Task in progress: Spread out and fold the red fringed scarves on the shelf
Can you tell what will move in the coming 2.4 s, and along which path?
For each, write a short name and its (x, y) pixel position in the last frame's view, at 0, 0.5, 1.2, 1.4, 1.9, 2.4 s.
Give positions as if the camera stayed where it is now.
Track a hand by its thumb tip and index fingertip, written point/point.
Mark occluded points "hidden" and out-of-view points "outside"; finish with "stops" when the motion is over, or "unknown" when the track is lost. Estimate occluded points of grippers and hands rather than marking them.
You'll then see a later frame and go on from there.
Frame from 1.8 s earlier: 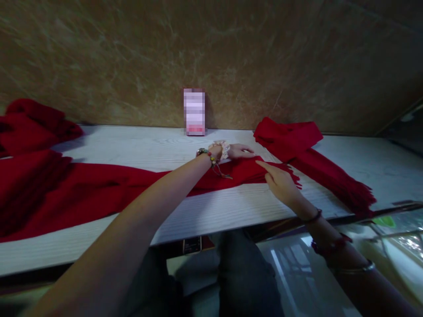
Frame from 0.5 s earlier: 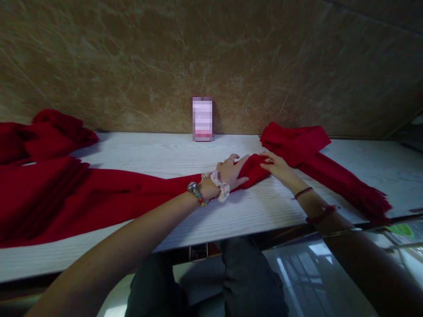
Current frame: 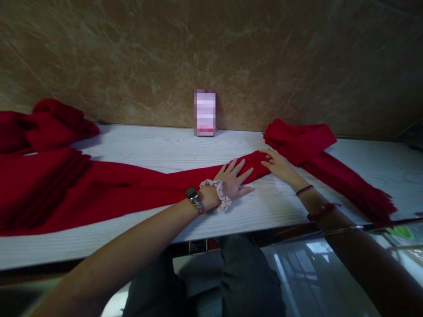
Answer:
left hand: (252, 190)/(252, 169) (244, 194)/(250, 180) (241, 200)/(249, 185) (242, 201)/(249, 186) (241, 200)/(250, 185) (239, 198)/(246, 184)
right hand: (263, 161)/(257, 151) (255, 171)/(247, 162) (264, 171)/(256, 161) (260, 166)/(254, 154) (268, 163)/(261, 153) (255, 169)/(249, 160)

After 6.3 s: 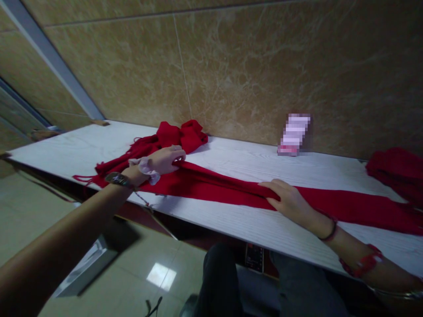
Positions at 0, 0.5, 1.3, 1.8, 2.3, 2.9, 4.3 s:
left hand: (176, 164)/(180, 161) (170, 175)/(176, 176) (237, 196)/(246, 187) (258, 192)/(261, 180) (271, 187)/(273, 177) (272, 192)/(273, 180) (289, 198)/(287, 183)
right hand: (268, 195)/(256, 186) (272, 202)/(255, 197) (277, 201)/(265, 187) (279, 196)/(270, 182) (294, 190)/(287, 177) (353, 192)/(344, 182) (324, 196)/(315, 183)

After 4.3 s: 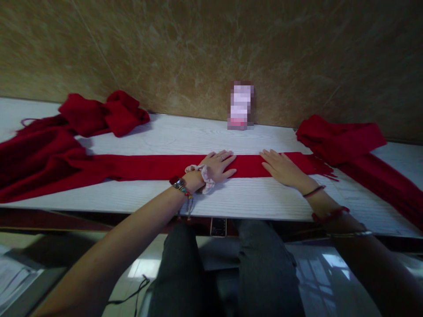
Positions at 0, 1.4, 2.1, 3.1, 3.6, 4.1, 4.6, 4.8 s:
left hand: (234, 171)/(235, 157) (214, 172)/(217, 160) (218, 175)/(225, 164) (174, 170)/(181, 159) (165, 178)/(175, 166) (191, 185)/(199, 171) (183, 168)/(185, 154) (197, 171)/(202, 159)
right hand: (263, 164)/(258, 154) (238, 165)/(234, 153) (266, 168)/(258, 160) (233, 171)/(227, 159) stops

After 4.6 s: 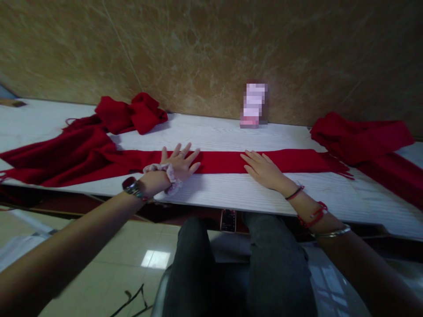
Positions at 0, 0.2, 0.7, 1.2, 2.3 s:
left hand: (198, 163)/(200, 151) (210, 166)/(215, 155) (185, 169)/(198, 164) unknown
right hand: (245, 167)/(240, 156) (245, 167)/(241, 156) (244, 169)/(238, 157) (245, 168)/(230, 163) (250, 170)/(231, 166)

